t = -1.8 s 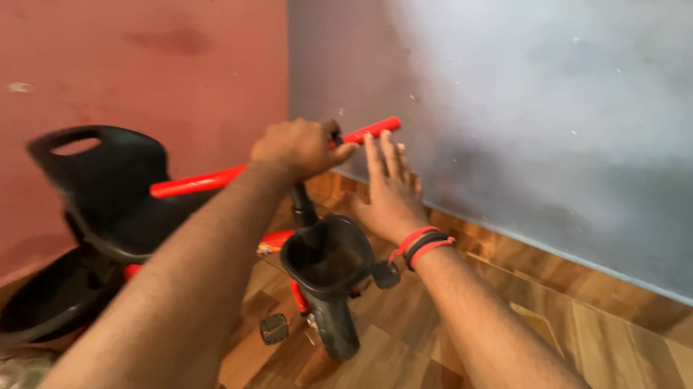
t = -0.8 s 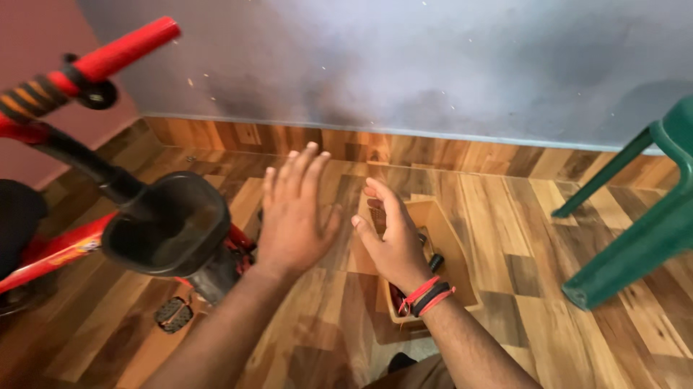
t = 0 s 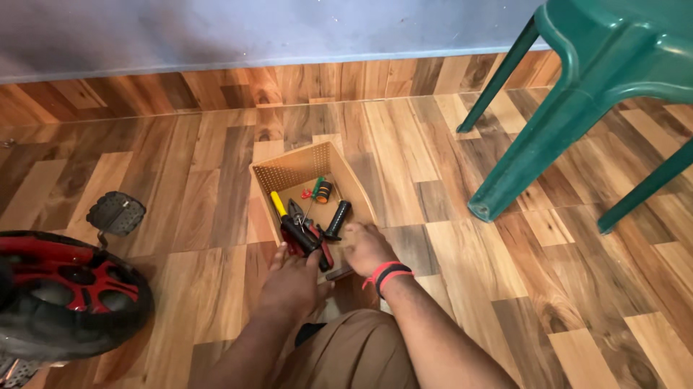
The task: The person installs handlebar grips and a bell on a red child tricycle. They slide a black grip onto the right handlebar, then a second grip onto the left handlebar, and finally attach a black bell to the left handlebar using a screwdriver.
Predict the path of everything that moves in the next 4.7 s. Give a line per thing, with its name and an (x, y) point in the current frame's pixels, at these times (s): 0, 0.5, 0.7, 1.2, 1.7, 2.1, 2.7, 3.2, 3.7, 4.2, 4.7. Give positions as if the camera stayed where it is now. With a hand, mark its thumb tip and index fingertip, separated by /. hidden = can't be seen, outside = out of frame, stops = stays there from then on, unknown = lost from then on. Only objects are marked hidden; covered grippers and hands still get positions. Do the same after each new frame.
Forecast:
black-handled screwdriver: hidden hidden hidden hidden hidden hidden hidden (325, 229) (333, 210) (332, 214) (324, 218)
red and black pliers: (306, 224) (306, 224) (306, 224) (307, 221) (308, 221) (313, 224) (310, 210) (316, 206) (317, 215) stops
left hand: (332, 286)/(315, 253) (323, 288)/(318, 260) (314, 280)/(317, 261) (306, 293)/(324, 261) (311, 285)/(323, 266) (305, 295)/(322, 273) (307, 284)/(320, 267) (313, 284)/(320, 262) (316, 284)/(321, 266) (326, 261)/(299, 224) (289, 211)/(293, 204)
right hand: (347, 247)/(349, 224) (346, 246)/(341, 228) (329, 244)/(337, 252) (346, 252)/(327, 234) (342, 244)/(334, 219) (326, 264)/(326, 232) (336, 237)/(322, 223) (331, 240)/(337, 229) (340, 209)/(349, 203) (346, 218)/(351, 211) (332, 229)/(341, 222)

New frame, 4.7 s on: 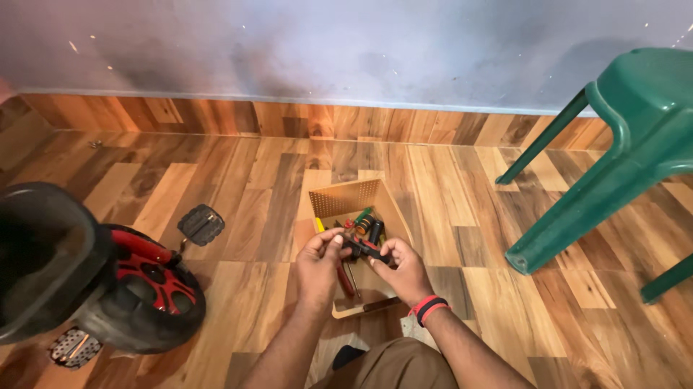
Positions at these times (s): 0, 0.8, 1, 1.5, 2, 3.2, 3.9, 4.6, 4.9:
black-handled screwdriver: (369, 251) (277, 267) (243, 276) (89, 285) outside outside outside outside outside
left hand: (339, 239)/(342, 233) (273, 240)/(272, 226) (224, 240)/(221, 225) (29, 233)/(17, 205) outside outside outside outside outside
right hand: (374, 262)/(383, 256) (278, 262)/(267, 246) (238, 245)/(223, 245) (76, 230)/(59, 247) outside outside outside outside outside

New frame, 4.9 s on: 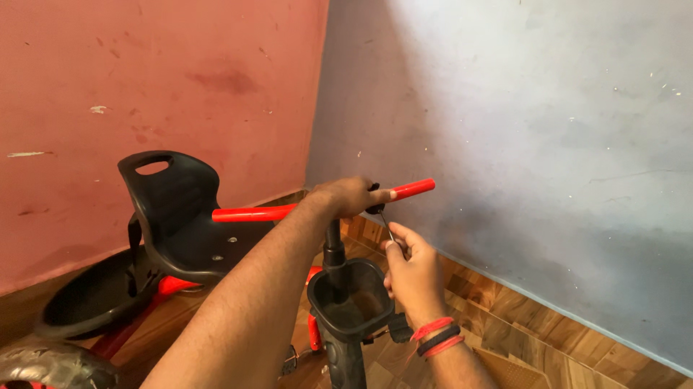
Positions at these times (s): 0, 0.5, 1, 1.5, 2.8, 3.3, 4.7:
black-handled screwdriver: (393, 240) (393, 239) (395, 230) (398, 226) (383, 217) (408, 238) (390, 225)
right hand: (390, 243)/(390, 226) (391, 242)/(390, 226) (397, 232)/(391, 219) (402, 236)/(395, 216) (402, 228)/(388, 218) (403, 237)/(400, 222) (398, 230)/(397, 242)

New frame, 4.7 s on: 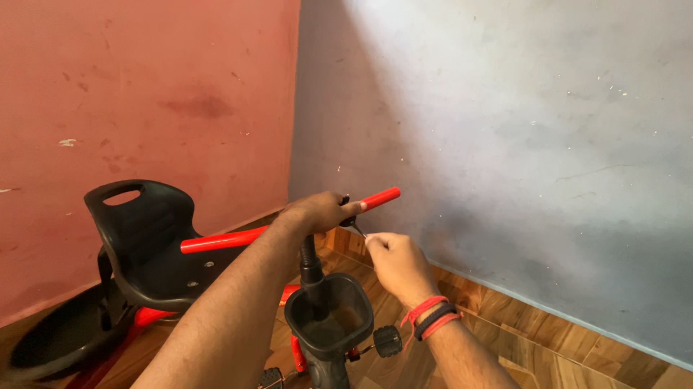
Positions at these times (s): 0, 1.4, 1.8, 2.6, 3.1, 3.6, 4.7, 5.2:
black-handled screwdriver: (365, 236) (371, 243) (371, 240) (366, 231) (388, 258) (382, 248) (369, 238) (375, 242)
right hand: (372, 240)/(373, 252) (374, 248)/(367, 242) (377, 239)/(365, 237) (385, 238)/(371, 227) (382, 257)/(385, 247) (379, 244)/(381, 238) (379, 250)/(375, 239) (372, 240)/(369, 235)

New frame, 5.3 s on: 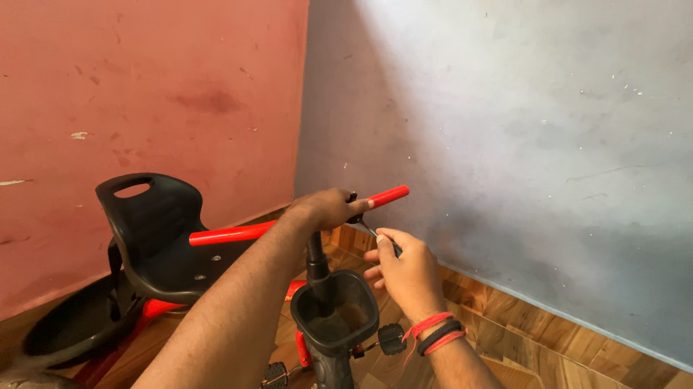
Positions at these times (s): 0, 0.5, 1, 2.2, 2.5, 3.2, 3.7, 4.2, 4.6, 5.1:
black-handled screwdriver: (383, 239) (372, 229) (383, 241) (379, 234) (375, 231) (377, 237) (386, 239) (382, 241) (373, 234) (379, 237)
left hand: (373, 204)/(354, 215) (372, 205)/(350, 217) (368, 208)/(350, 217) (353, 240)/(364, 221) (350, 239)/(366, 221) (361, 232)/(362, 224) (361, 236)/(372, 214) (360, 233)/(375, 210) (347, 228)/(353, 176) (366, 210)/(349, 210)
right hand: (380, 236)/(375, 232) (388, 239)/(375, 229) (377, 239)/(384, 237) (389, 236)/(386, 233) (374, 240)/(379, 222) (363, 247)/(377, 211) (398, 254)/(387, 235) (386, 245)/(391, 225) (385, 253)/(376, 236) (386, 241)/(386, 232)

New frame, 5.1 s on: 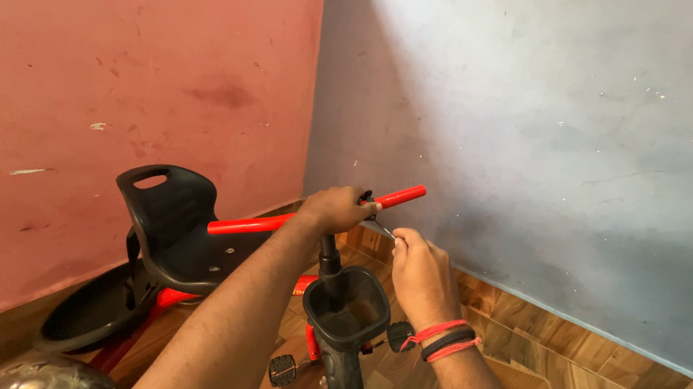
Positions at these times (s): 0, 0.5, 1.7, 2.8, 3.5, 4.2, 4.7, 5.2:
black-handled screwdriver: (392, 237) (396, 239) (402, 237) (398, 237) (401, 242) (394, 228) (395, 256) (394, 259)
right hand: (399, 240)/(398, 232) (404, 242)/(404, 241) (403, 235)/(406, 228) (405, 234)/(404, 229) (405, 250)/(408, 242) (390, 233)/(396, 226) (392, 261)/(394, 254) (394, 262)/(392, 256)

